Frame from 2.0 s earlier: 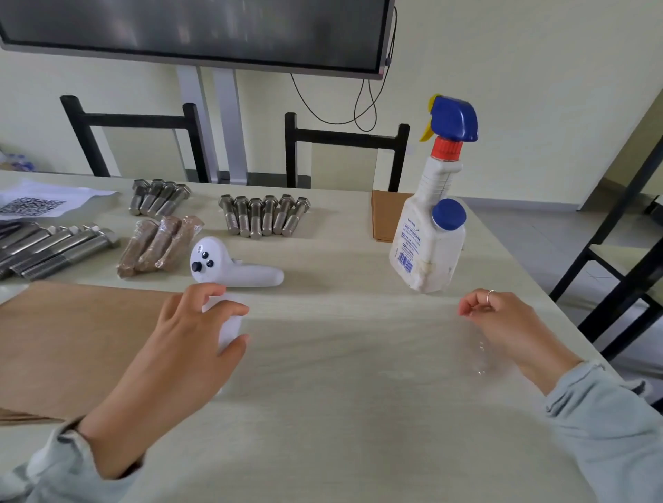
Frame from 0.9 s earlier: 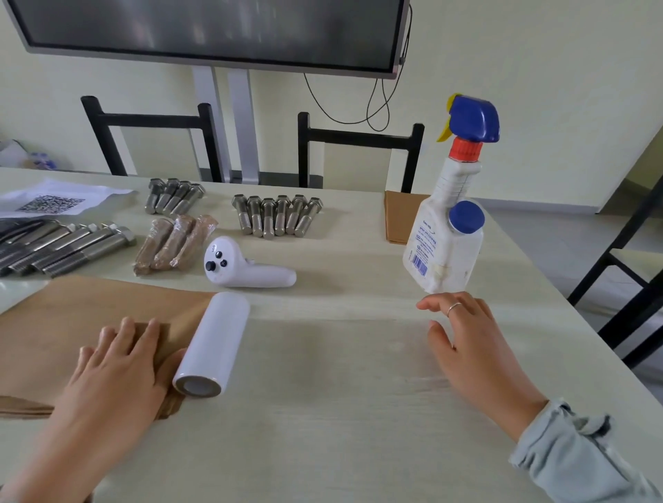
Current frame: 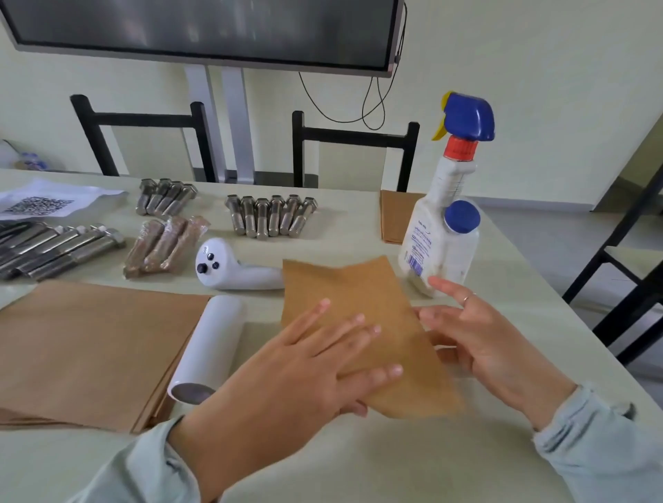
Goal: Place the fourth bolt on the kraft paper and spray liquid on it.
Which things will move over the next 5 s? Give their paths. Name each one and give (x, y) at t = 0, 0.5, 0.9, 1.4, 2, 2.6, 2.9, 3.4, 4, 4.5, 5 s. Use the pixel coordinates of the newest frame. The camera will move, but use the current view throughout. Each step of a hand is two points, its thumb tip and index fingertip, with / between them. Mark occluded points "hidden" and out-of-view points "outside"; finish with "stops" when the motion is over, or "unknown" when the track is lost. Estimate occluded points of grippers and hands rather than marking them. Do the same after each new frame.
kraft paper sheet: (368, 327) (402, 360) (374, 353) (358, 358) stops
steel hex bolt: (302, 217) (302, 217) (302, 217) (302, 217) (315, 202) (324, 191) (353, 248) (354, 335) (350, 344) stops
white spray bottle with blue nozzle: (441, 218) (441, 218) (441, 218) (441, 218) (441, 218) (441, 218) (441, 218) (469, 219) (567, 434) (550, 345) (425, 204)
left hand: (355, 395)/(373, 362) (395, 436)/(412, 416) (379, 435)/(387, 438) (355, 466)/(355, 433) (309, 206)/(304, 210) (317, 169)/(309, 153) (341, 233)/(335, 222) (349, 335)/(344, 314) (328, 304)/(328, 298) (325, 456)/(332, 386) (314, 389)/(307, 398)
right hand: (421, 310)/(417, 276) (437, 312)/(421, 287) (372, 278)/(357, 278) (381, 274)/(366, 280) (410, 269)/(391, 265) (444, 249)/(436, 243) (458, 177)/(515, 141) (441, 155)/(445, 143) (470, 400)/(427, 377) (457, 286)/(437, 256) (410, 143)/(431, 129)

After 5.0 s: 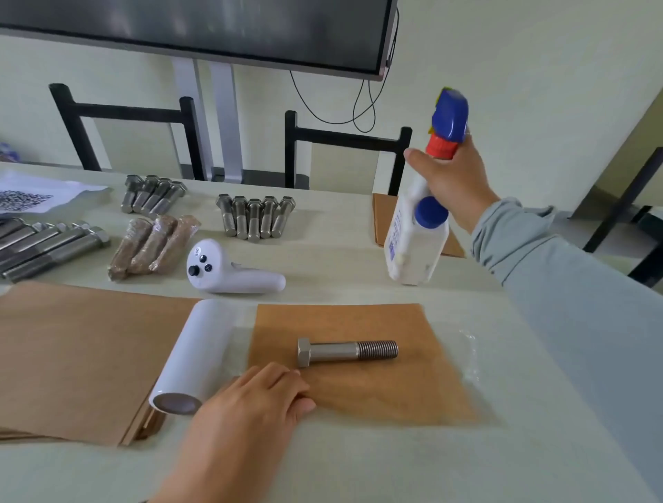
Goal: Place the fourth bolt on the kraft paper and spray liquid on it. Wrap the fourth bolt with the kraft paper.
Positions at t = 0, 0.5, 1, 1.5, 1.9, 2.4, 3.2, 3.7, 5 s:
kraft paper sheet: (354, 367) (354, 336) (328, 339) (331, 334) (337, 335) (339, 333) (334, 333) (339, 339) (340, 354)
left hand: (313, 398)/(304, 406) (309, 366)/(293, 370) (297, 350)/(276, 328) (322, 373)/(321, 375) (324, 351)/(317, 370) (309, 390)/(317, 377) (314, 366)/(319, 377) (311, 372)/(319, 372) (280, 383)/(303, 372)
right hand: (409, 148)/(430, 136) (414, 169)/(460, 145) (372, 343)/(373, 333) (340, 325)/(343, 325) (347, 326)/(338, 277) (353, 322)/(338, 289) (339, 327)/(335, 289) (343, 315)/(359, 320) (372, 354)/(343, 353)

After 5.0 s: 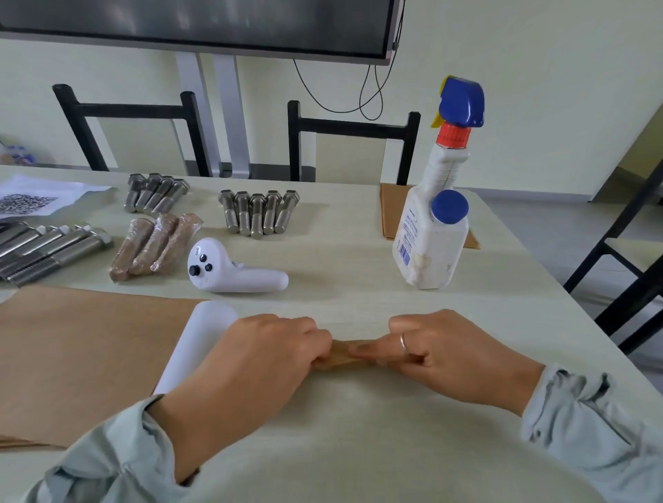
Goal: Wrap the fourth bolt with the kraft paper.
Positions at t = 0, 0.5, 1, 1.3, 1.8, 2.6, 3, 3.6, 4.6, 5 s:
kraft paper sheet: (347, 354) (361, 356) (369, 346) (360, 334) (363, 349) (369, 357) (368, 355) (370, 345) (367, 360) (366, 363)
left hand: (284, 386)/(306, 375) (356, 355)/(325, 344) (354, 333)/(358, 318) (343, 343)/(340, 340) (324, 352)/(320, 356) (329, 371)/(331, 363) (333, 378)/(335, 366) (328, 362)/(335, 355) (343, 392)/(343, 373) (340, 393)/(338, 379)
right hand: (380, 354)/(348, 354) (399, 376)/(354, 381) (406, 324)/(381, 310) (350, 351)/(343, 319) (377, 344)/(376, 344) (411, 341)/(406, 339) (422, 361)/(407, 322) (407, 351)/(416, 333) (412, 369)/(402, 368) (376, 350)/(369, 354)

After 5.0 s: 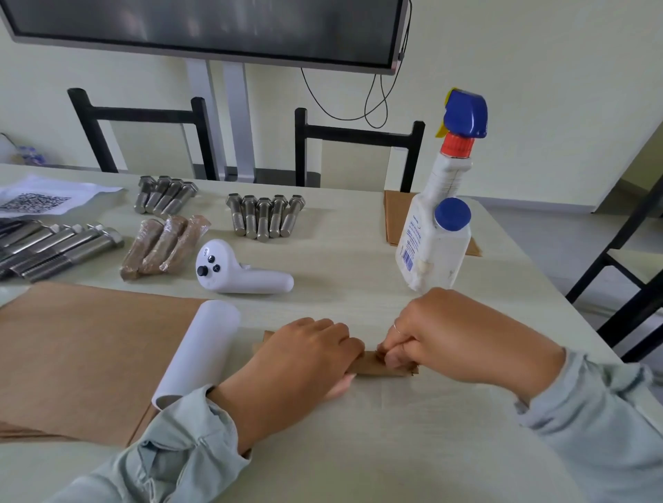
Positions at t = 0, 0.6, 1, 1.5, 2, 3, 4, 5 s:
kraft paper sheet: (368, 364) (331, 358) (334, 358) (335, 357) (334, 356) (332, 358) (337, 357) (342, 360)
left hand: (342, 394)/(340, 380) (326, 429)/(305, 412) (302, 366)/(310, 344) (280, 386)/(301, 350) (283, 366)/(298, 340) (286, 372)/(289, 353) (302, 316)/(311, 295) (278, 336)/(271, 348)
right hand: (378, 351)/(371, 355) (375, 352)/(372, 345) (369, 355)/(369, 353) (370, 356)/(372, 357) (368, 352)/(371, 356) (368, 346)/(348, 344) (381, 341)/(357, 347) (376, 340)/(350, 337)

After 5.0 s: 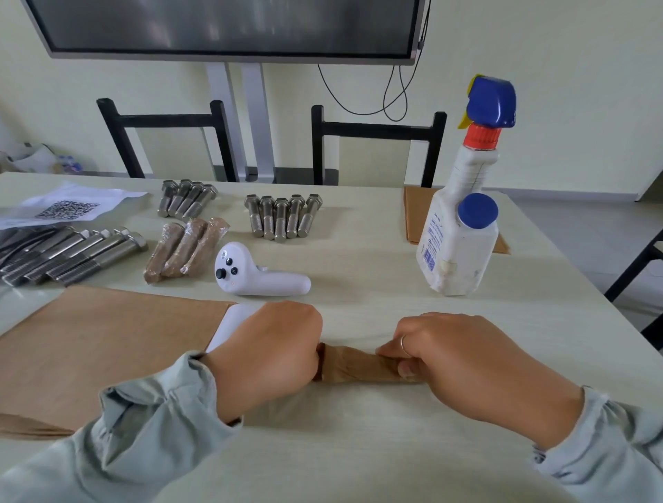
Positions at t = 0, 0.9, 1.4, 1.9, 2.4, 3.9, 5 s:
kraft paper sheet: (360, 366) (364, 367) (369, 368) (377, 364) (380, 363) (382, 364) (369, 332)
left hand: (296, 341)/(289, 353) (320, 356)/(317, 337) (334, 363)/(340, 364) (390, 449)/(374, 381) (381, 451)/(360, 383) (355, 392)/(349, 366) (355, 396)/(340, 352)
right hand: (397, 346)/(369, 342) (405, 351)/(389, 362) (390, 349)/(361, 347) (406, 349)/(397, 332) (463, 328)/(475, 306) (401, 329)/(375, 295) (393, 327)/(384, 286)

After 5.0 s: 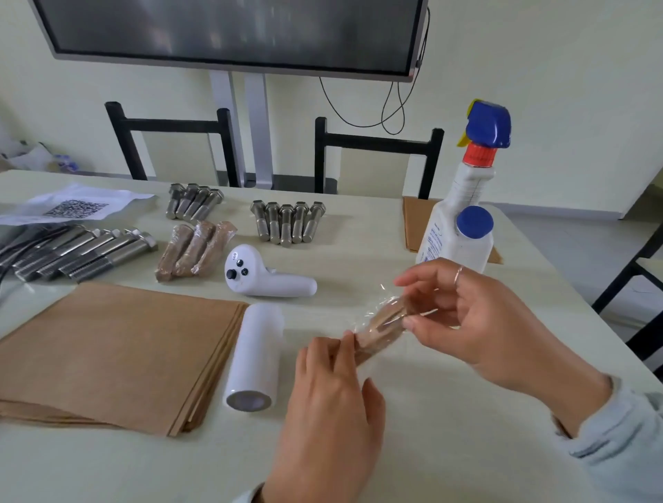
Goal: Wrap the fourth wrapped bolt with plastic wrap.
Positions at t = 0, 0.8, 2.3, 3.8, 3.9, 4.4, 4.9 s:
kraft paper sheet: (375, 330) (318, 374) (318, 374) (301, 368) (300, 368) (332, 362) (406, 248)
white roll of plastic wrap: (255, 357) (223, 373) (206, 361) hidden (363, 321) (389, 391) (469, 255)
left hand: (360, 391)/(345, 349) (254, 333)/(229, 314) (213, 365)/(241, 334) (258, 412)/(260, 383) (253, 406)/(254, 373) (326, 369)/(302, 376) (414, 265)/(401, 272)
right hand: (399, 324)/(392, 286) (236, 329)/(226, 325) (217, 316)/(244, 324) (361, 329)/(338, 304) (364, 334)/(340, 318) (347, 324)/(325, 318) (450, 220)/(381, 229)

